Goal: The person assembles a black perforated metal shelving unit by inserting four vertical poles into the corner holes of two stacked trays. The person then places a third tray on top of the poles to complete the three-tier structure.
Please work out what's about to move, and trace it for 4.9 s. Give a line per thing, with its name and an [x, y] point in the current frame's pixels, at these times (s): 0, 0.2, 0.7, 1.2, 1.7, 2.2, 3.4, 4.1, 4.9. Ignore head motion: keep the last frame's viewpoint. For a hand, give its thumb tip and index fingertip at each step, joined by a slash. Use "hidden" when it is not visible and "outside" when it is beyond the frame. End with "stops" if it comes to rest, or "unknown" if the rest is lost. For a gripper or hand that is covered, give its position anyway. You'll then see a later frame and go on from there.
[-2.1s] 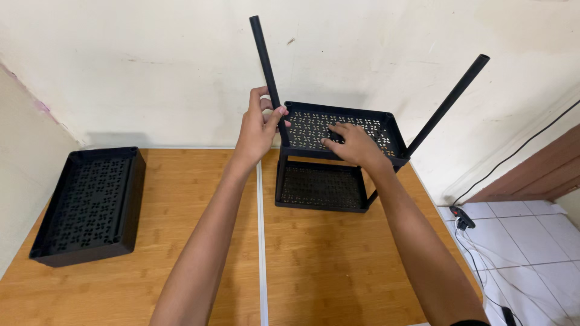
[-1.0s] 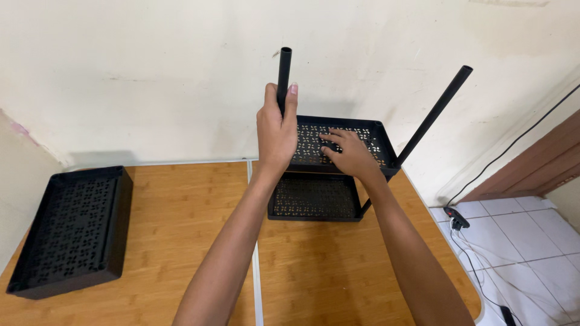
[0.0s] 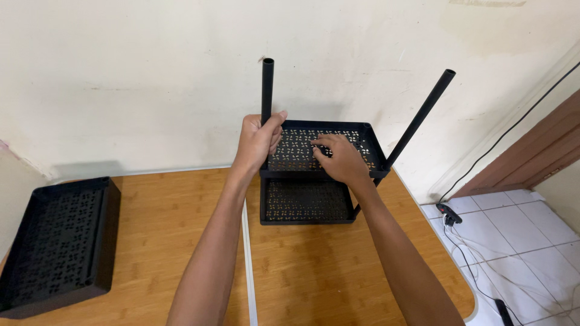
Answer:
left hand: [284, 112]/[271, 138] [278, 108]/[278, 133] [282, 117]/[270, 143] [277, 110]/[271, 142] [273, 103]/[273, 119] [278, 105]/[274, 129] [280, 111]/[273, 140] [278, 118]/[269, 146] [277, 114]/[273, 142]

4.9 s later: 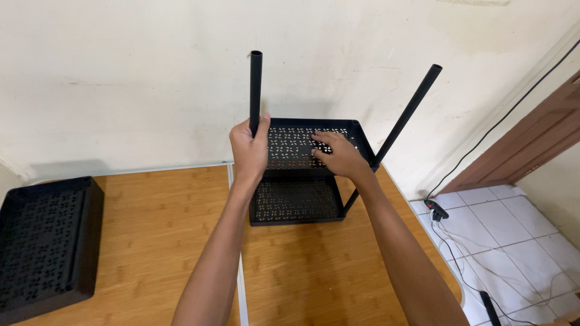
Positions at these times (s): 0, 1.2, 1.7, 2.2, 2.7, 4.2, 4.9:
left hand: [267, 112]/[264, 140] [265, 115]/[260, 142] [267, 126]/[266, 139] [267, 123]/[256, 149] [261, 60]/[266, 77] [249, 93]/[263, 111] [250, 102]/[265, 125]
right hand: [312, 152]/[313, 137] [319, 145]/[314, 145] [315, 145]/[311, 151] [316, 146]/[312, 153] [314, 148]/[311, 138] stops

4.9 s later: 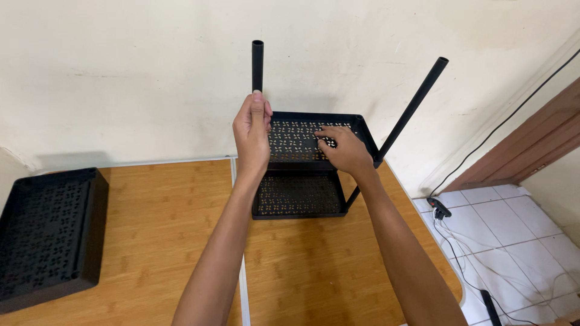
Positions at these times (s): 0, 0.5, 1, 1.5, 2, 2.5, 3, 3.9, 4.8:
black tubular pole: [256, 102] [256, 101] [255, 101] [256, 102] [252, 104] [243, 109] [243, 105] stops
black tubular pole: [411, 108] [411, 108] [411, 108] [411, 108] [402, 111] [392, 117] [396, 113] [402, 114] [399, 115]
left hand: [256, 94]/[271, 117] [247, 86]/[255, 121] [258, 100]/[264, 133] [254, 99]/[260, 131] [259, 47]/[262, 67] [241, 41]/[247, 86] [239, 58]/[252, 82] [246, 91]/[257, 118] [256, 116]/[262, 134]
right hand: [319, 143]/[316, 134] [320, 142]/[317, 134] [320, 142]/[317, 133] [319, 140]/[316, 131] [438, 61]/[428, 48] [430, 71]/[402, 86] [433, 71]/[404, 81] [411, 113]/[391, 134] [396, 131]/[380, 145]

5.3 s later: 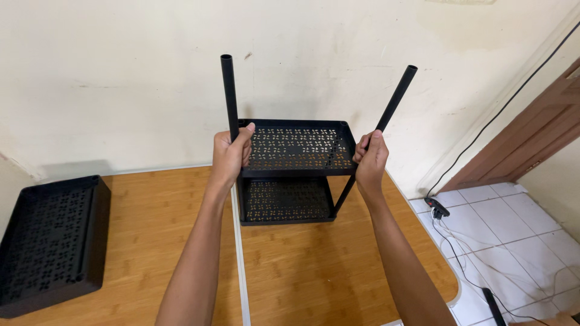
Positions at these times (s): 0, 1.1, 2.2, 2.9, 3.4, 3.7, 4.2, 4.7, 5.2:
left hand: [250, 125]/[239, 152] [235, 73]/[236, 99] [247, 99]/[238, 126] [238, 116]/[240, 147] [249, 127]/[237, 153] [249, 126]/[242, 151] [243, 107]/[244, 125] [216, 52]/[236, 86] [232, 72]/[237, 105]
right hand: [379, 132]/[363, 147] [391, 90]/[383, 112] [383, 94]/[387, 121] [374, 103]/[374, 127] [368, 119]/[370, 146] [367, 120]/[369, 147] [378, 105]/[367, 116] [405, 56]/[408, 97] [400, 73]/[398, 105]

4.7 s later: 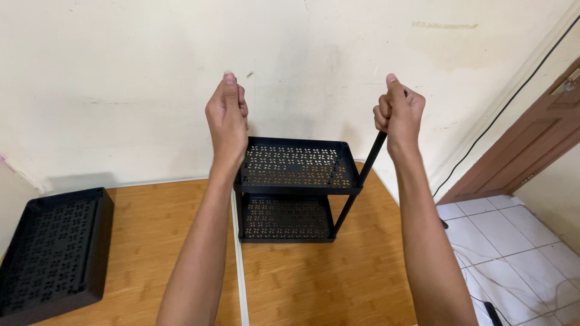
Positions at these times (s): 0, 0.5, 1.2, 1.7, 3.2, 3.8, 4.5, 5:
black two-tier perforated rack: [292, 191] [292, 191] [292, 191] [292, 191] [301, 204] [294, 192] [301, 200] [297, 195]
black tubular pole: [234, 133] [235, 131] [236, 130] [236, 127] [238, 123] [239, 91] [276, 85] [295, 80]
black tubular pole: [380, 138] [385, 138] [384, 136] [383, 132] [391, 180] [320, 161] [285, 165] [268, 146]
left hand: [226, 72]/[243, 103] [240, 90]/[243, 119] [250, 113]/[244, 138] [244, 119]/[247, 147] [254, 135]/[246, 152] [269, 156]/[243, 135] [275, 161]/[273, 140] [265, 139]/[283, 145]
right hand: [395, 74]/[399, 110] [391, 89]/[391, 117] [374, 120]/[378, 144] [376, 123]/[372, 140] [339, 168]/[325, 163] [333, 159]/[323, 155] [315, 168]/[312, 151] [322, 164]/[334, 155]

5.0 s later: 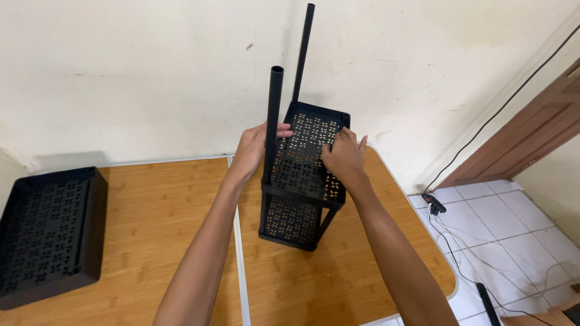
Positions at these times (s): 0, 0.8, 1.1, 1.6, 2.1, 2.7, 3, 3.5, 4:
black two-tier perforated rack: [302, 179] [296, 190] [297, 188] [303, 193] [302, 192] [301, 186] [305, 193] stops
black tubular pole: [303, 54] [353, 72] [359, 68] [379, 87] [378, 88] [376, 85] [384, 93] [382, 95] [384, 100]
black tubular pole: [272, 127] [237, 98] [235, 88] [241, 89] [239, 88] [247, 81] stops
left hand: [269, 119]/[287, 126] [244, 84]/[246, 106] [244, 66]/[239, 104] [251, 79]/[251, 107] [250, 82]/[245, 99] [300, 135]/[292, 121] [301, 140]/[290, 144] [308, 144]/[289, 146] [305, 135]/[290, 152]
right hand: [327, 147]/[339, 137] [338, 140]/[350, 156] [321, 139]/[314, 120] [316, 146]/[312, 137] [315, 143]/[315, 141] [370, 102]/[377, 95] [371, 93]/[367, 107] [375, 80]/[372, 97] [383, 60]/[398, 82]

